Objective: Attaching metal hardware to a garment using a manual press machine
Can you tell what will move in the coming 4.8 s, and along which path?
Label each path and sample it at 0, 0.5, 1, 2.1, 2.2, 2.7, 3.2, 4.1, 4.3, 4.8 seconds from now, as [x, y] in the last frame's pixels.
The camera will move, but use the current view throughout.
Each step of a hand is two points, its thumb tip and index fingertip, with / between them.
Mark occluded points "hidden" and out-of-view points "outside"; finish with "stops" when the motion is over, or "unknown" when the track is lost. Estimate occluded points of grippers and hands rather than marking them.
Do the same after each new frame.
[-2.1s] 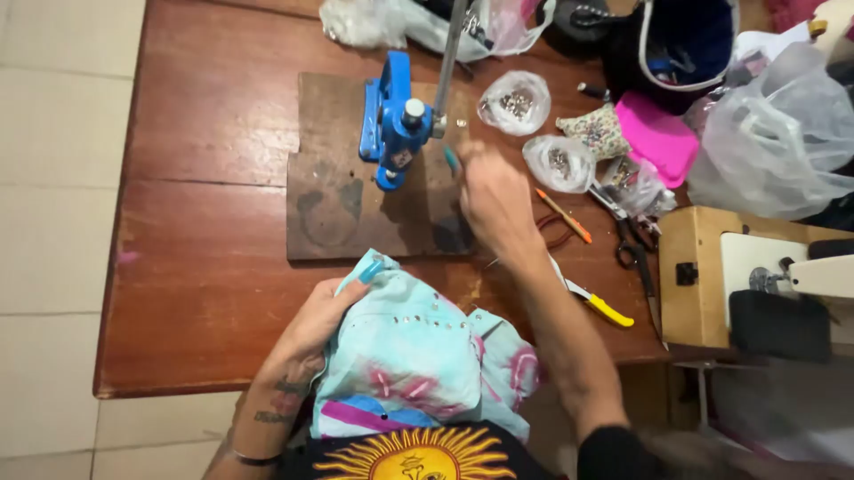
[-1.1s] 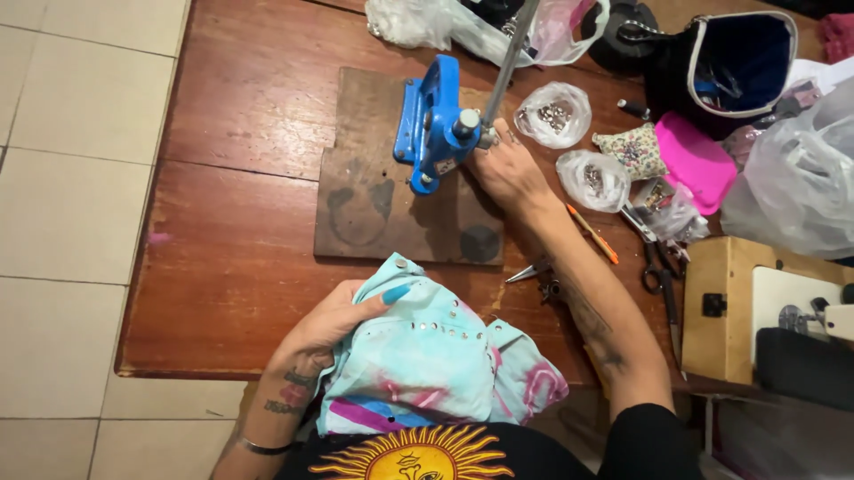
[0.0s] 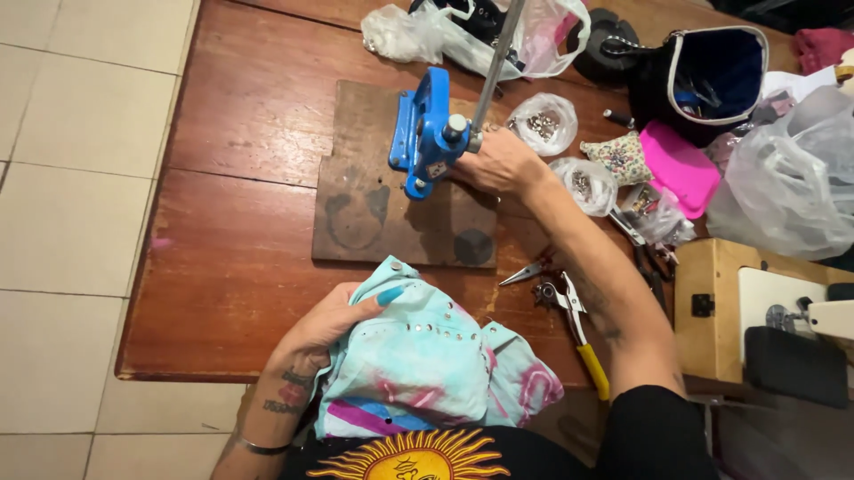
light blue painted garment: [427, 360] [426, 360] [415, 354] [442, 397] [445, 401] [433, 417] [430, 415] [425, 415] [424, 417] [421, 410]
left hand: [390, 296]/[388, 309] [392, 295]/[388, 309] [399, 326]/[397, 306] [424, 397]/[415, 390] [432, 403]/[418, 407] [414, 402]/[396, 433] [409, 427]/[406, 408] [402, 423]/[399, 411] [401, 411]/[400, 409] [396, 406]/[394, 411]
right hand: [447, 168]/[451, 155] [457, 170]/[468, 157] [437, 237]/[435, 227] [462, 365]/[454, 354] [476, 365]/[470, 361] [457, 394]/[445, 386] [447, 403]/[437, 394] [443, 386]/[434, 385] [442, 400]/[433, 391] [433, 431]/[433, 394]

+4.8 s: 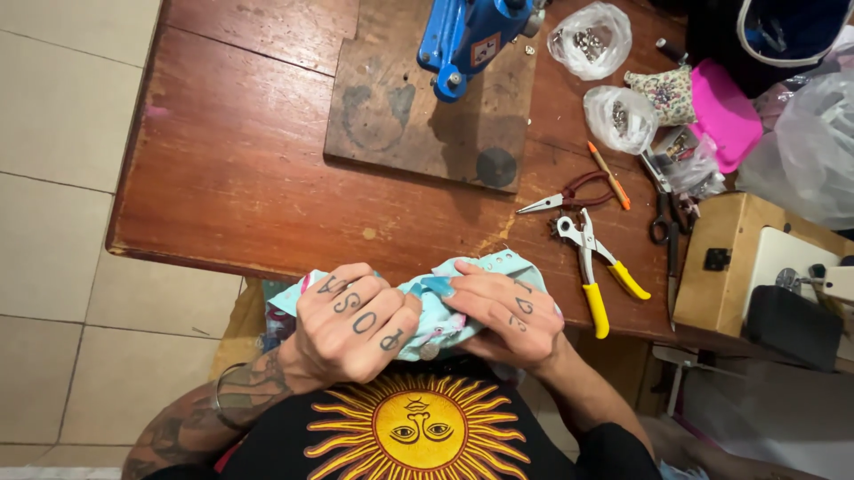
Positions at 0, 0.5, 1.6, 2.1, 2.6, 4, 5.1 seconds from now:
light blue painted garment: [435, 313] [433, 311] [421, 310] [440, 322] [420, 318] [468, 253] [461, 239]
left hand: [413, 302]/[405, 312] [415, 291]/[400, 305] [427, 295]/[399, 292] [456, 308]/[441, 298] [438, 288]/[421, 291] [440, 213]/[435, 188] [432, 207]/[423, 182]
right hand: [444, 337]/[447, 301] [444, 313]/[435, 292] [458, 288]/[456, 281] [473, 297]/[472, 291] [459, 274]/[459, 262] [653, 124]/[660, 126] [584, 26]/[598, 26]

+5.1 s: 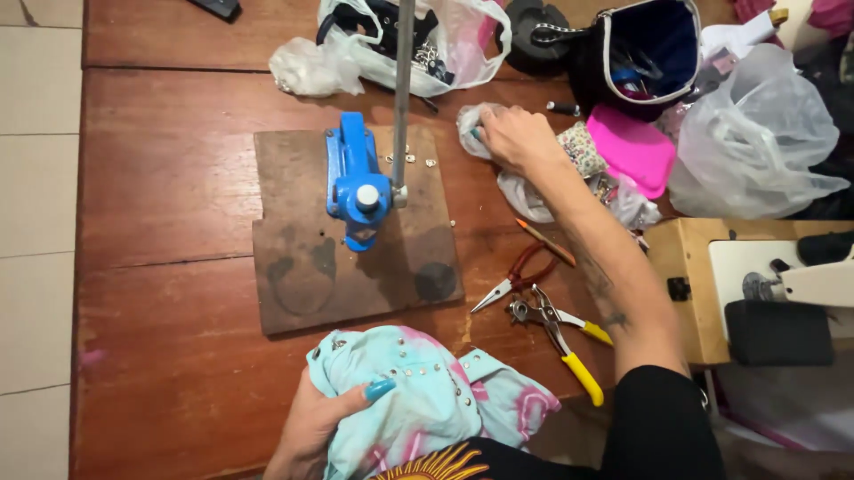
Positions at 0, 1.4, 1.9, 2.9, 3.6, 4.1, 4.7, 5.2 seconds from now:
light blue painted garment: [420, 400] [423, 444] [433, 444] [436, 445] [434, 447] [428, 446] [402, 450] [403, 455]
left hand: [380, 387]/[370, 346] [393, 404]/[383, 377] [398, 412]/[386, 375] [401, 408]/[392, 379] [401, 409]/[393, 382] [400, 408]/[396, 383] [405, 395]/[382, 380] [407, 407]/[367, 418]
right hand: [479, 131]/[492, 124] [428, 300]/[435, 301] [424, 289]/[436, 294] [432, 263]/[433, 276] [423, 291]/[419, 301] [439, 327]/[432, 311] [423, 412]/[425, 412] [412, 425]/[422, 415]

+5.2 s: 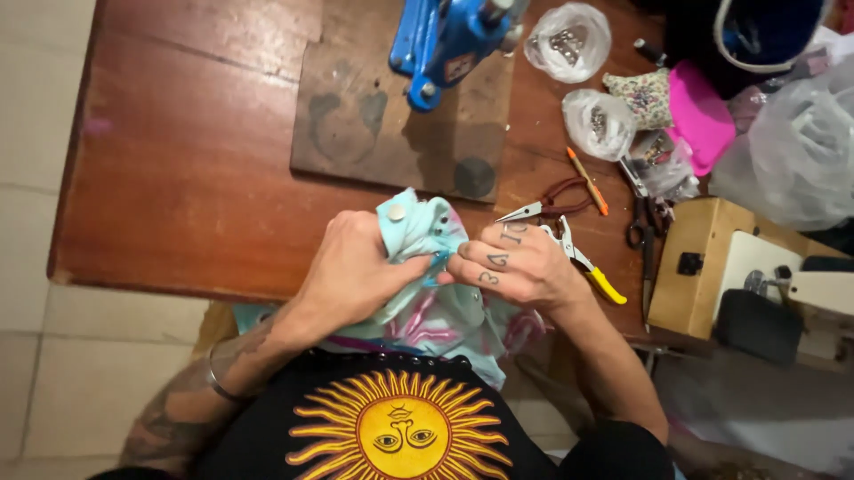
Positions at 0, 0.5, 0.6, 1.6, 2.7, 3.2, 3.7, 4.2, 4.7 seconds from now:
light blue painted garment: [420, 300] [412, 318] [410, 320] [442, 320] [421, 324] [416, 284] [393, 243] [397, 211] [396, 204]
left hand: [433, 262]/[388, 263] [423, 271]/[387, 275] [424, 274]/[387, 278] [441, 300]/[410, 301] [449, 304]/[407, 291] [435, 249]/[430, 221] [405, 89]/[406, 94] [410, 38]/[414, 31] [423, 54]/[404, 36]
right hand: [446, 269]/[453, 267] [430, 275]/[441, 271] [430, 276]/[441, 273] [441, 294]/[456, 290] [521, 215]/[490, 191] [486, 166]/[482, 179] [487, 89]/[485, 91] [482, 48]/[489, 46] [472, 50]/[482, 45]

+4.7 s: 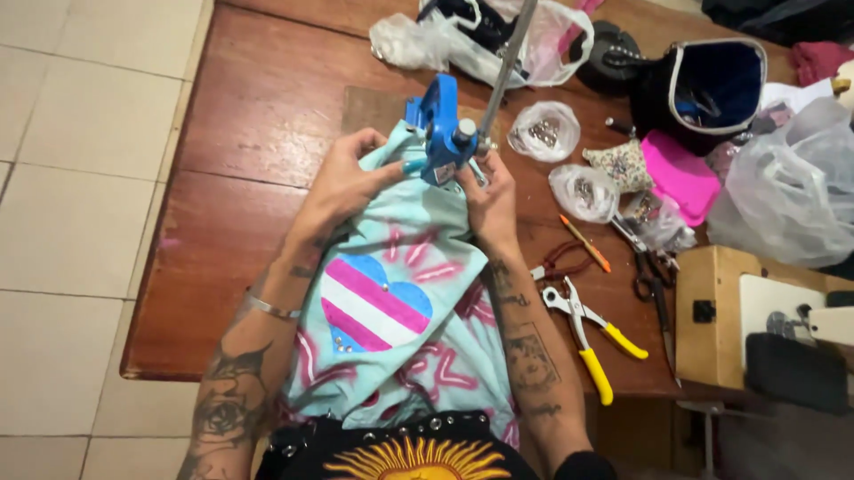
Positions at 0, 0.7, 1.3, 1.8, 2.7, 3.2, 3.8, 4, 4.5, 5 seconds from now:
light blue painted garment: [400, 287] [400, 290] [399, 296] [418, 310] [405, 312] [399, 306] [402, 309] [414, 312] [412, 306] [406, 299]
blue-handled metal press lever: [510, 64] [510, 64] [510, 64] [510, 64] [545, 164] [493, 253] [484, 254] [549, 86] [508, 92] [508, 92]
left hand: [411, 168]/[395, 157] [413, 178]/[394, 166] [405, 174]/[389, 168] [404, 176]/[388, 178] [402, 176]/[386, 177] [404, 181]/[389, 171] [402, 175]/[388, 169] [402, 180]/[389, 173] [406, 177]/[389, 171] [408, 169]/[396, 162]
right hand: [449, 160]/[456, 156] [459, 167]/[468, 167] [450, 173]/[457, 167] outside [653, 196]/[595, 161] [495, 384]/[471, 363] [465, 342]/[463, 352] outside [479, 138]/[471, 129] [448, 170]/[446, 156]

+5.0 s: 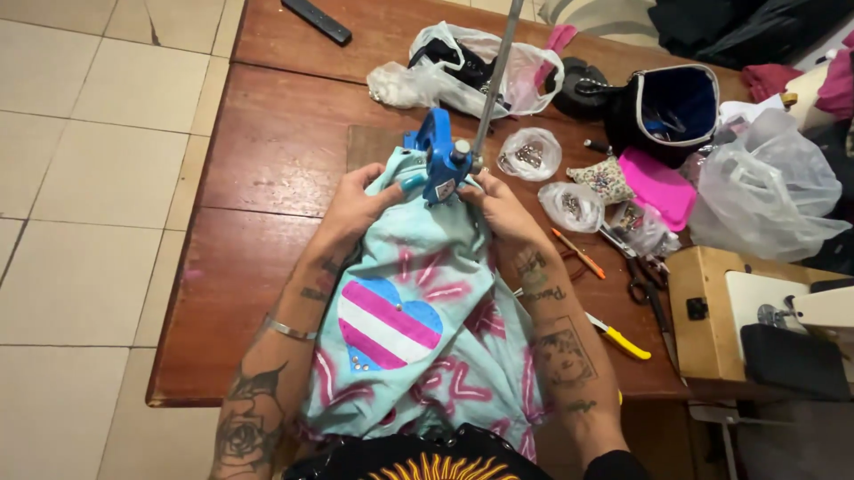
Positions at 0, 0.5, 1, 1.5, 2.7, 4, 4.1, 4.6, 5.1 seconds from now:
light blue painted garment: [416, 307] [418, 334] [438, 388] [463, 419] [502, 452] [463, 345] [464, 345] [456, 341] [460, 360]
left hand: [412, 187]/[400, 183] [404, 252]/[389, 239] [477, 367]/[455, 326] [475, 394]/[480, 351] [524, 459]/[509, 382] [441, 289]/[427, 298] [443, 288]/[427, 298] [431, 304]/[431, 282] [470, 346]/[458, 331]
right hand: [447, 186]/[444, 174] [452, 227]/[461, 247] [480, 281]/[484, 291] [510, 315]/[515, 302] [561, 347]/[556, 336] [485, 176]/[479, 169] [480, 176]/[473, 168] [479, 182]/[469, 170] [493, 264]/[489, 271]

